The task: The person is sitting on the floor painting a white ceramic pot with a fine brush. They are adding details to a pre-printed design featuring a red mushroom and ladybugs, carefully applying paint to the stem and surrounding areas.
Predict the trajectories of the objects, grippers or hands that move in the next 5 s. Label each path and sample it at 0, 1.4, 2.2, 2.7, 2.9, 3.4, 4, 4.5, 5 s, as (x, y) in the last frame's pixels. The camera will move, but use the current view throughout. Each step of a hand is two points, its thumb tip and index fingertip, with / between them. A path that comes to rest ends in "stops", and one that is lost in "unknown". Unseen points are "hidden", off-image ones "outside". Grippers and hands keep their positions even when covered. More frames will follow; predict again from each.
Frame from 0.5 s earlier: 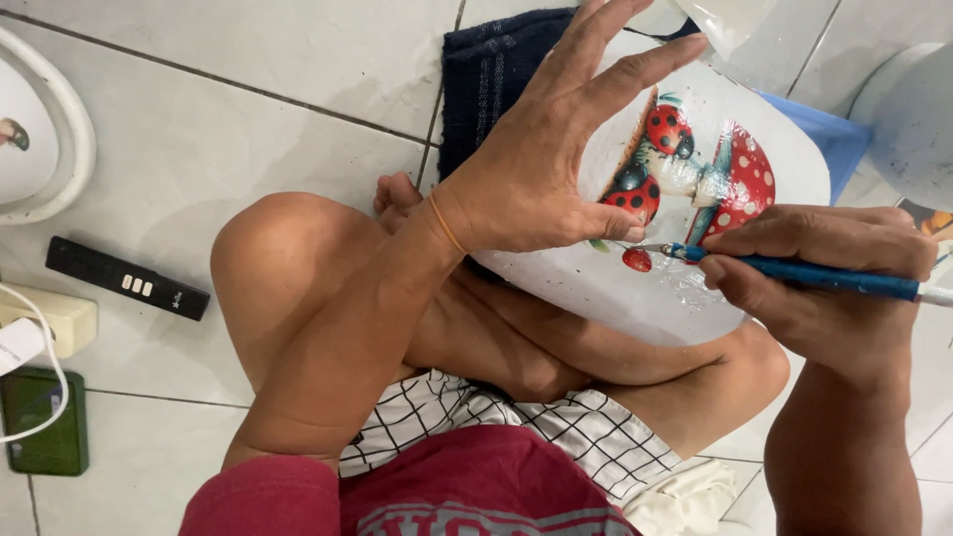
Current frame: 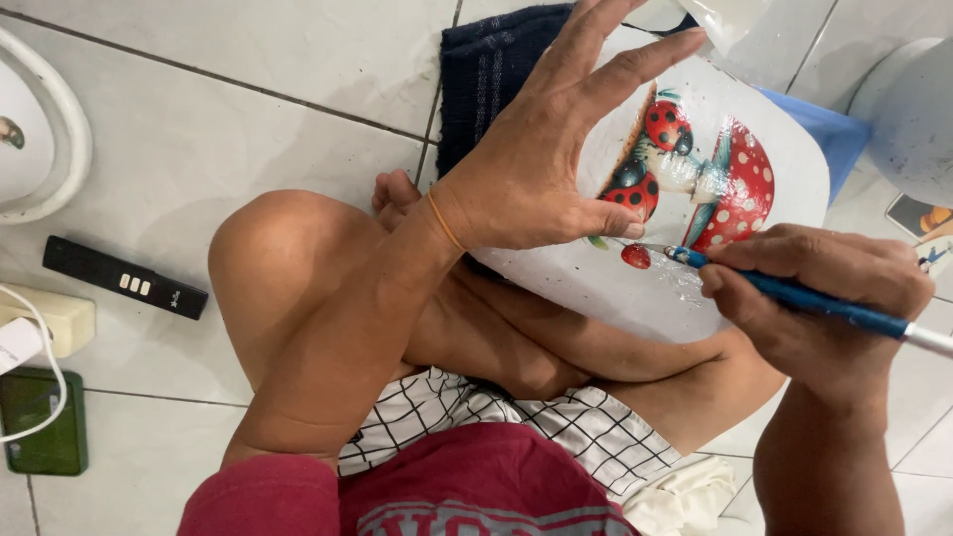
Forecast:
blue-handled fine craft tool: (804, 299) (751, 352) (738, 353) (709, 361) (703, 361) (683, 364) (660, 362) (664, 371) (680, 393)
left hand: (644, 231)/(695, 38) (645, 225)/(694, 37) (647, 234)/(691, 39) (646, 228)/(691, 40) (646, 224)/(689, 41) (649, 221)/(690, 43) (651, 219)/(687, 49) stops
right hand: (699, 267)/(720, 265) (691, 294)/(710, 294) (685, 303)/(705, 297) (681, 315)/(696, 306) (683, 318)/(692, 310) (682, 323)/(668, 314) (663, 341)/(665, 326) (664, 348)/(665, 331) (684, 364)/(681, 351)

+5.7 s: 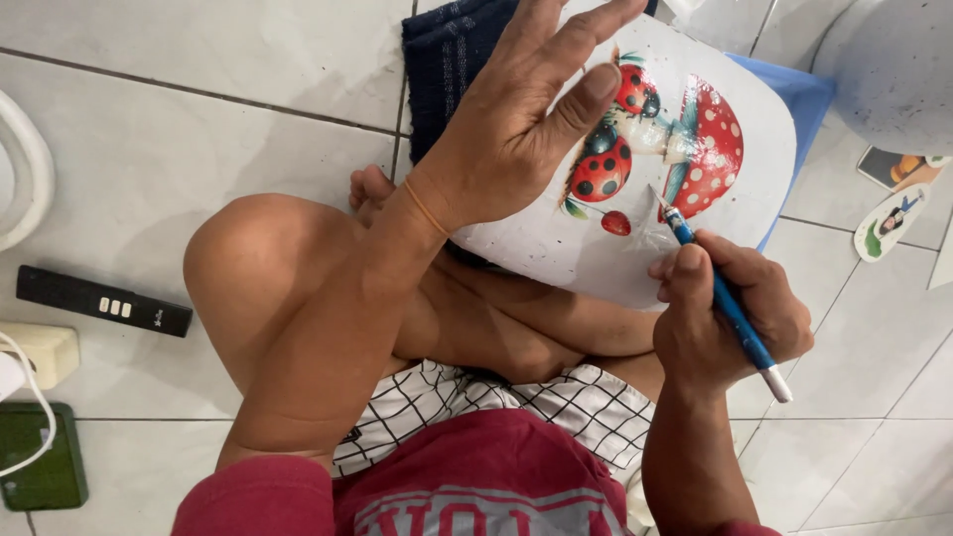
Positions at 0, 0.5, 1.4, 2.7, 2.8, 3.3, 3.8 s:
blue-handled fine craft tool: (722, 298) (750, 292) (746, 300) (733, 313) (735, 315) (733, 326) (727, 334)
right hand: (700, 243)/(704, 245) (725, 228)/(719, 240) (711, 236)/(710, 242) (673, 248)/(690, 255) (682, 251)/(697, 256) (687, 271)/(699, 276) (684, 282)/(697, 285)

